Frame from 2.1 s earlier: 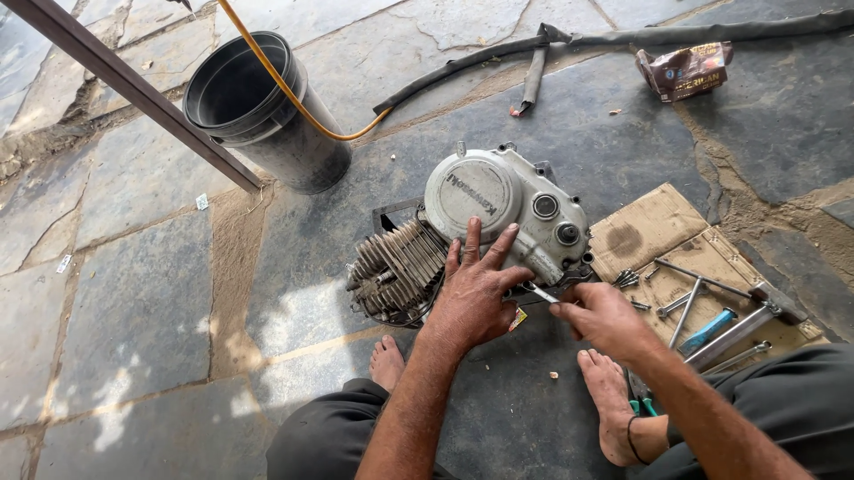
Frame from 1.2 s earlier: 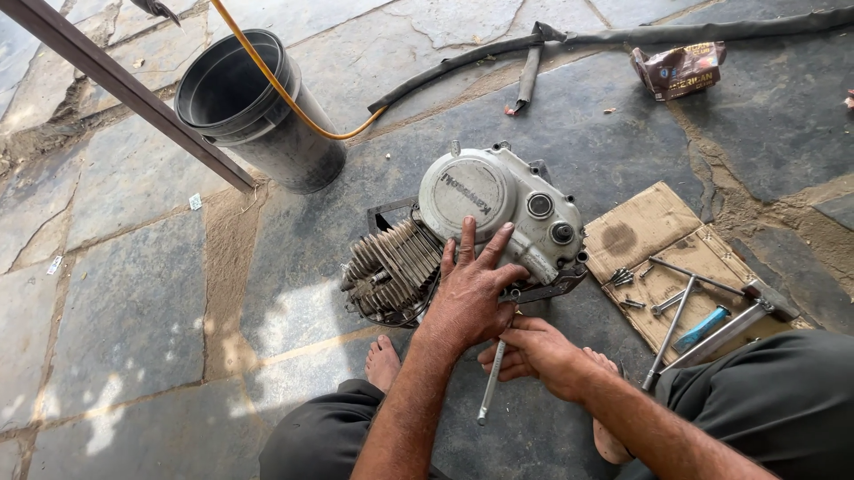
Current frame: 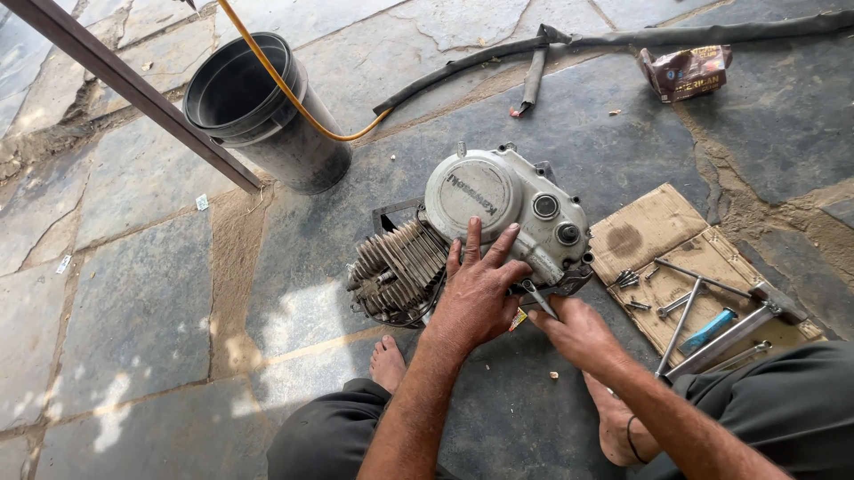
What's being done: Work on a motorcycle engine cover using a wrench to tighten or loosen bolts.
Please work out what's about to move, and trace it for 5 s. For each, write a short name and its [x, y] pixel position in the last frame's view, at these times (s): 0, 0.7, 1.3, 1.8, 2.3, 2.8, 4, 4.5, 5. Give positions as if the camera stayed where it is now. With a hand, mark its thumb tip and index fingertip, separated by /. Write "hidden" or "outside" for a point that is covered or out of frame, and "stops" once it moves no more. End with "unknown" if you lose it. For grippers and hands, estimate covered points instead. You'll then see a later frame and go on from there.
silver ring wrench: [562, 329] [544, 355] [490, 349] [520, 352] [592, 308] [590, 313] [493, 351] [518, 358] [511, 355]
left hand: [510, 301]/[526, 274] [516, 297]/[521, 272] [518, 286]/[520, 276] [519, 287]/[520, 276] [515, 294]/[521, 276] [520, 294]/[519, 275] [518, 283]/[518, 276] [515, 285]/[518, 275] [514, 295]/[520, 274]
right hand: [531, 315]/[537, 310] [535, 321]/[532, 339] [508, 300]/[491, 316] [513, 303]/[504, 323] [547, 305]/[565, 309] [546, 306]/[567, 303] [508, 309]/[491, 317] [521, 313]/[511, 324] [515, 316]/[506, 325]

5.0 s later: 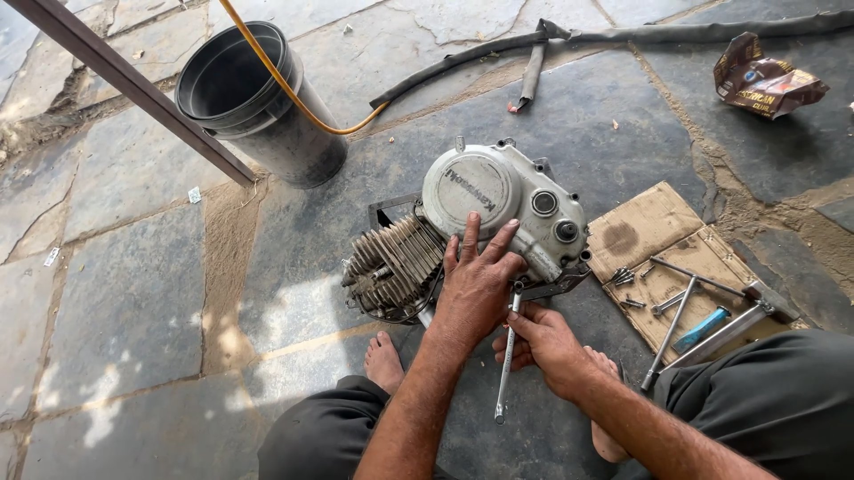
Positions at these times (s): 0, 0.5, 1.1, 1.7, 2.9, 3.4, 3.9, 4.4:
silver ring wrench: [508, 352] [509, 351] [580, 315] [553, 332] [588, 307] [553, 338] [502, 348] [498, 348]
right hand: [512, 312]/[503, 322] [516, 306]/[506, 318] [538, 302]/[549, 311] [545, 314]/[539, 325] [556, 308]/[573, 310] [538, 317]/[537, 336] [506, 321]/[493, 335] [507, 315]/[490, 332]

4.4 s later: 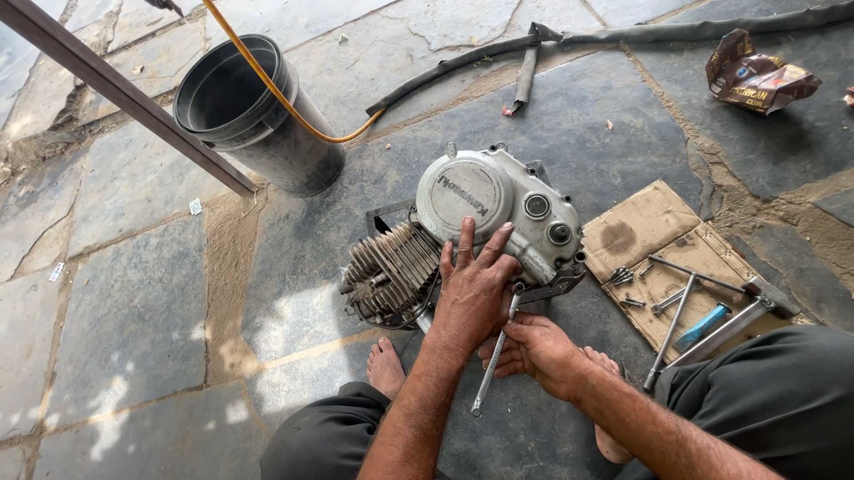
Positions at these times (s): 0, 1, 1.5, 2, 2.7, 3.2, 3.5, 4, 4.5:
silver ring wrench: [498, 349] [589, 301] [604, 308] [604, 308] [600, 314] [591, 316] [588, 317] [586, 321] [579, 325]
right hand: [506, 315]/[489, 333] [559, 304]/[573, 306] [559, 309]/[579, 309] [558, 316]/[580, 316] [549, 316]/[575, 320] [543, 310]/[561, 316] [541, 309]/[558, 318] [538, 310]/[556, 321] [532, 312]/[548, 322]

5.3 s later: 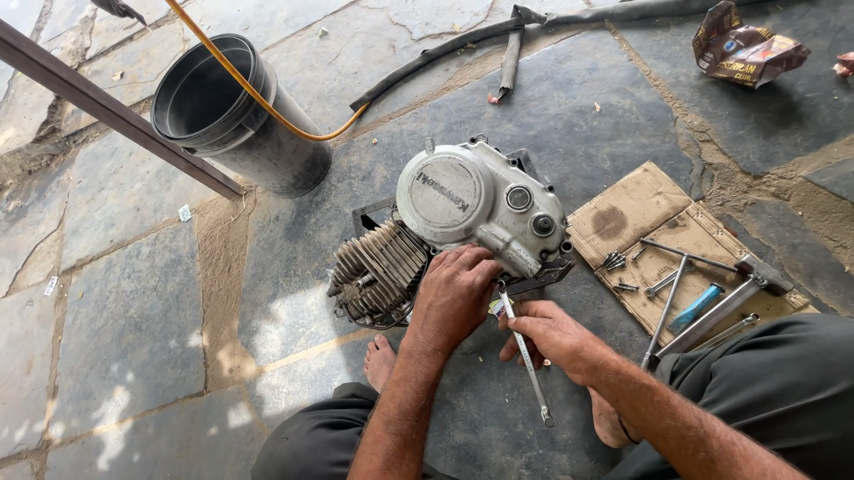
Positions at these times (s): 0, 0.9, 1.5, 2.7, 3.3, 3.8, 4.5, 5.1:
silver ring wrench: [524, 352] [491, 344] [562, 321] [522, 339] [484, 343] [579, 295] [523, 342] [480, 342]
right hand: [512, 318]/[503, 326] [497, 311]/[485, 320] [525, 307]/[534, 308] [517, 320]/[513, 334] [497, 306]/[478, 322] [550, 305]/[566, 303] [515, 326]/[512, 336] [492, 315]/[473, 325]

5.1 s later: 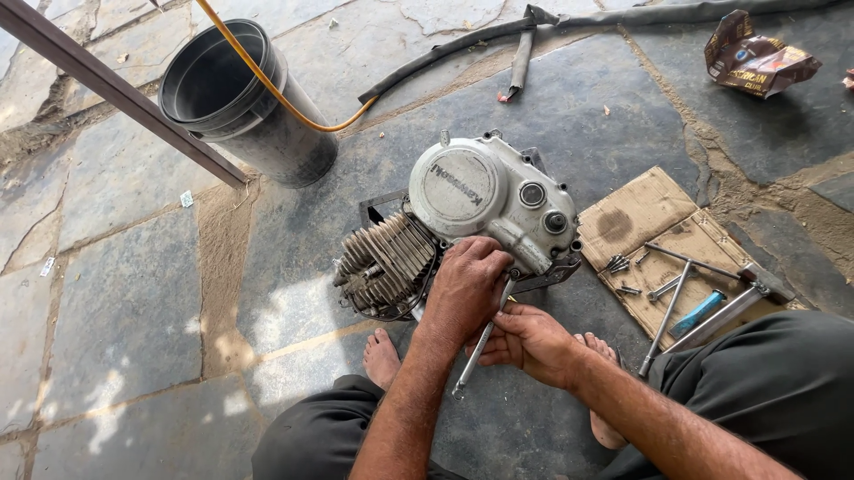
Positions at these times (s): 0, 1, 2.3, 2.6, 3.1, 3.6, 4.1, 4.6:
silver ring wrench: [486, 335] [584, 286] [584, 277] [582, 281] [550, 301] [528, 333] [509, 351] [502, 350]
left hand: [505, 273]/[508, 262] [504, 278]/[509, 262] [517, 279]/[516, 271] [521, 278]/[517, 276] [515, 276]/[515, 265] [515, 279]/[506, 256] [503, 279]/[501, 246] [506, 279]/[502, 243]
right hand: [498, 308]/[478, 317] [569, 292]/[573, 286] [558, 285]/[564, 281] [553, 286]/[562, 281] [547, 283]/[535, 288] [525, 314]/[517, 317] [508, 331]/[501, 335] [501, 331]/[493, 333]

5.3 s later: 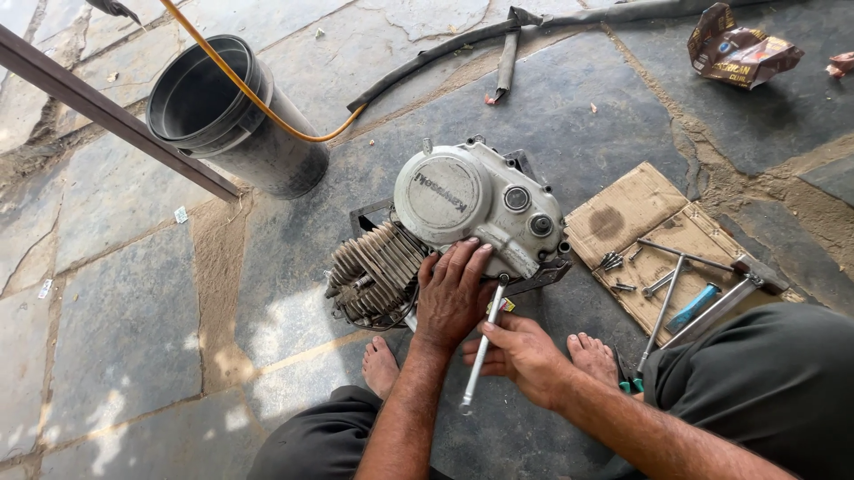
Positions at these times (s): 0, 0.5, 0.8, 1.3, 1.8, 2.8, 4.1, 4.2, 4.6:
silver ring wrench: [484, 344] [605, 300] [547, 337] [484, 346] [476, 342] [577, 293] [510, 348] [499, 349] [493, 350]
right hand: [487, 321]/[476, 328] [571, 298]/[583, 294] [533, 323]/[534, 333] [488, 319]/[477, 328] [488, 310]/[475, 316] [555, 296]/[567, 298] [506, 324]/[498, 334] [499, 324]/[489, 333] [496, 322]/[488, 327]

